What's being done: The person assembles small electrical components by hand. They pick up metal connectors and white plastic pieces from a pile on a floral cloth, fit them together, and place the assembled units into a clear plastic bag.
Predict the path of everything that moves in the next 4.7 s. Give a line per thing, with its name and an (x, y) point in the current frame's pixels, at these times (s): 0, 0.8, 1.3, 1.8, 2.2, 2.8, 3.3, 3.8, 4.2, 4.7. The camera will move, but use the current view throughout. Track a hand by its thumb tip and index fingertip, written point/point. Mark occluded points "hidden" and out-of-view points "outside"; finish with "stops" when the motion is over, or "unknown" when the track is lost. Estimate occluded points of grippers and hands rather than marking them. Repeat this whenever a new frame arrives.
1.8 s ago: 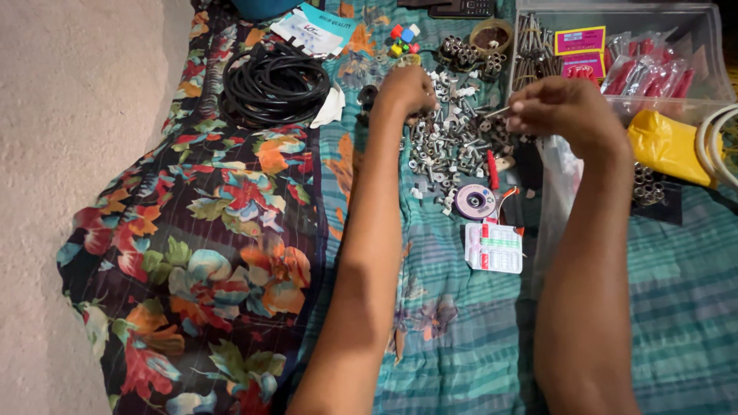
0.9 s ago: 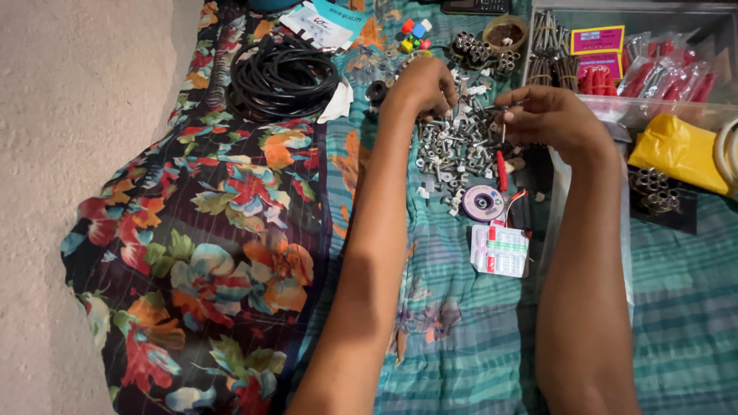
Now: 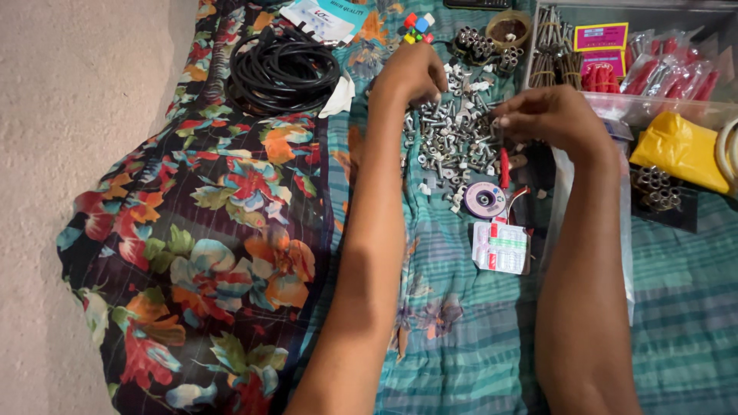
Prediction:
bunch of metal bolts: hidden hidden hidden hidden hidden (465, 75) (490, 42) (485, 40) (483, 48) (461, 53)
long silver screw: (502, 131) hidden hidden hidden hidden (480, 92) (499, 44) (487, 44) hidden hidden
left hand: (437, 97)/(443, 85) (454, 66)/(456, 50) (422, 71)/(429, 63) (430, 78)/(439, 76) (442, 86)/(443, 77) (474, 57)/(477, 50) (477, 49)/(482, 36) (476, 37)/(481, 18) (475, 44)/(476, 34) (455, 46)/(451, 39)
right hand: (506, 120)/(500, 111) (515, 85)/(509, 75) (496, 111)/(494, 109) (507, 96)/(508, 90) (486, 114)/(487, 101) (495, 82)/(488, 70) (510, 51)/(513, 35) (498, 50)/(496, 39) (497, 54)/(492, 46) (451, 120)/(451, 105)

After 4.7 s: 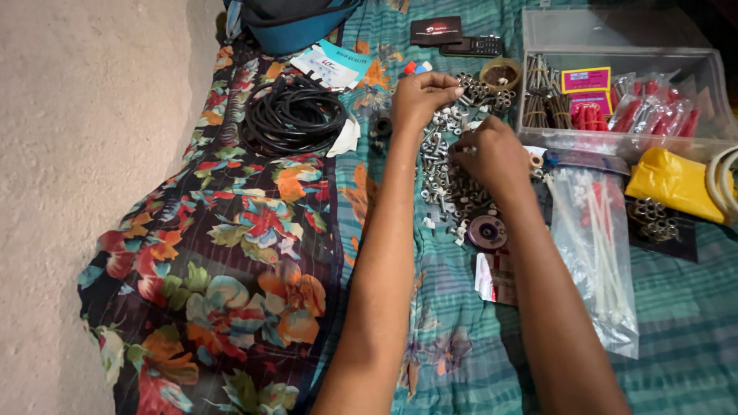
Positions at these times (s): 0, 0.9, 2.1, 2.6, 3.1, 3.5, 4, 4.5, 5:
bunch of metal bolts: (465, 98) (464, 107) (462, 110) (478, 109) (488, 112) (494, 110) (489, 113) (484, 121) (475, 112)
left hand: (459, 92)/(455, 85) (461, 99)/(457, 92) (457, 98)/(453, 94) (470, 97)/(469, 92) (479, 112)/(479, 104) (481, 110)/(483, 105) (477, 111)/(482, 101) (472, 122)/(471, 114) (463, 109)/(462, 105)
right hand: (456, 159)/(456, 145) (458, 154)/(458, 141) (467, 161)/(461, 154) (482, 123)/(491, 108) (492, 114)/(502, 101) (499, 115)/(504, 102) (501, 114)/(501, 104) (522, 157)/(513, 141) (500, 172)/(486, 156)

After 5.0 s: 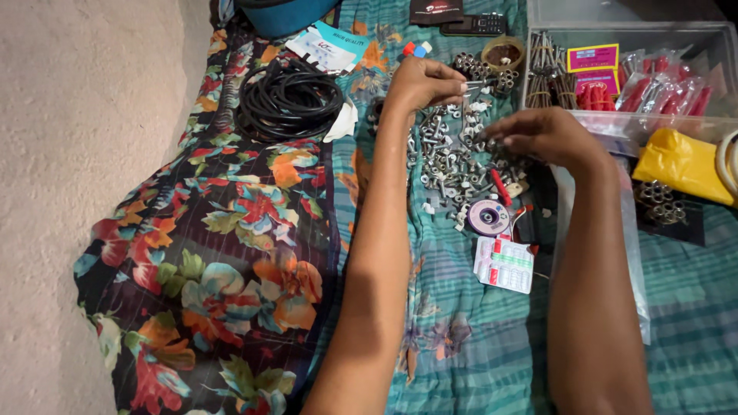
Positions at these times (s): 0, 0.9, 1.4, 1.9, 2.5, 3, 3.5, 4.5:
bunch of metal bolts: (474, 86) (456, 82) (453, 83) (447, 86) (447, 87) (447, 85) (443, 77) (435, 71)
left hand: (462, 85)/(461, 80) (445, 83)/(444, 78) (442, 84)/(439, 79) (438, 85)/(434, 81) (438, 87)/(435, 82) (438, 85)/(434, 81) (432, 78)/(430, 74) (425, 72)/(422, 68)
right hand: (501, 147)/(486, 131) (451, 181)/(428, 167) (482, 130)/(468, 108) (508, 168)/(485, 150) (500, 152)/(477, 152) (442, 169)/(430, 147) (510, 132)/(497, 122) (446, 122)/(437, 87)

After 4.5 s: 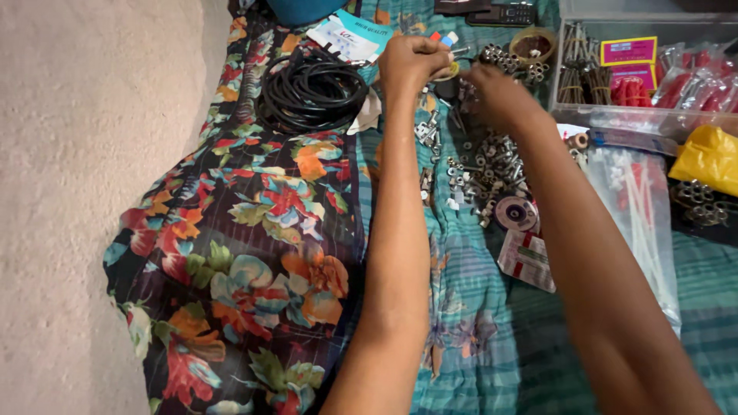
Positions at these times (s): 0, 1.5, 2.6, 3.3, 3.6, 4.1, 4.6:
bunch of metal bolts: (460, 53) (460, 40) (443, 44) (460, 58) (469, 64) (481, 70) (505, 87)
red plastic piece: (537, 183) (537, 183) (537, 183) (537, 183) (537, 183) (537, 183) (498, 158)
left hand: (450, 54)/(446, 49) (447, 42)/(442, 36) (432, 43)/(427, 36) (447, 58)/(445, 50) (459, 62)/(455, 56) (469, 69)/(466, 61) (491, 86)/(491, 80)
right hand: (469, 108)/(461, 71) (510, 129)/(489, 113) (498, 120)/(481, 99) (530, 123)/(506, 110) (489, 187)/(470, 193) (559, 119)/(519, 103) (537, 164)/(513, 147)

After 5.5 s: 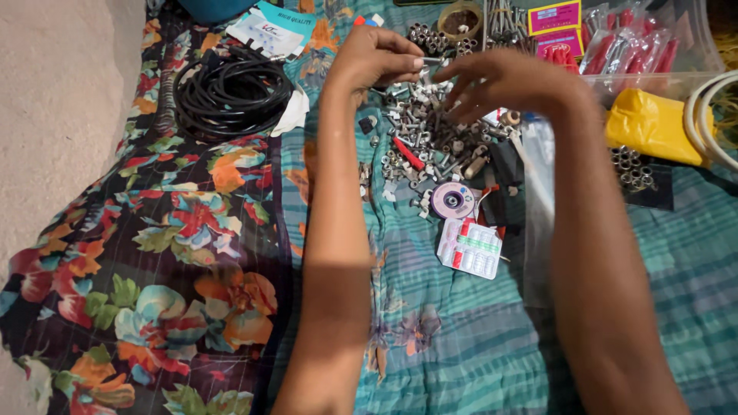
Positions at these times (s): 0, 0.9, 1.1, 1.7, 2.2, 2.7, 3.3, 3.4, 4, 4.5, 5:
bunch of metal bolts: (431, 61) (431, 66) (431, 67) (441, 68) (451, 67) (450, 50) (444, 47) (444, 48) (451, 55) stops
left hand: (417, 61)/(416, 55) (418, 65)/(417, 59) (416, 65)/(416, 59) (428, 67)/(427, 59) (436, 68)/(436, 60) (431, 48)/(433, 42) (423, 46)/(425, 39) (424, 47)/(425, 40) (433, 54)/(434, 48) stops
right hand: (461, 120)/(436, 80) (443, 132)/(427, 121) (437, 133)/(427, 124) (502, 67)/(498, 56) (485, 58)/(486, 50) (483, 56)/(480, 51) (454, 124)/(471, 108) (445, 126)/(458, 110) (457, 131)/(447, 118) (517, 140)/(508, 131) (530, 125)/(522, 111)

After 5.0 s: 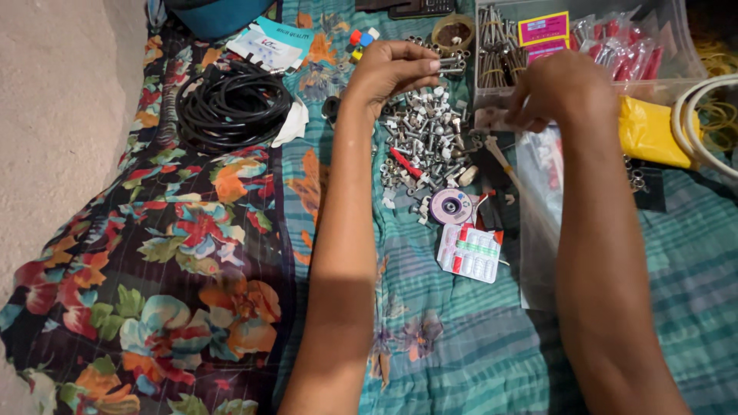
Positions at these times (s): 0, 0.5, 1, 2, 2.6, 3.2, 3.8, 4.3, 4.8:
bunch of metal bolts: (451, 66) (463, 79) (457, 73) (447, 64) (435, 63) (444, 52) (457, 52) (521, 38) (565, 58)
left hand: (433, 63)/(434, 57) (448, 76)/(449, 69) (441, 70)/(442, 64) (431, 63)/(431, 57) (419, 62)/(418, 57) (426, 51)/(427, 44) (442, 48)/(443, 41) (514, 38)/(509, 37) (549, 60)/(551, 53)
right hand: (525, 130)/(517, 116) (528, 106)/(529, 104) (511, 119)/(522, 96) (458, 123)/(456, 114) (469, 92)/(463, 75) (512, 63)/(502, 61) (473, 55)/(458, 32) (536, 30)/(534, 24) (587, 57)/(580, 44)

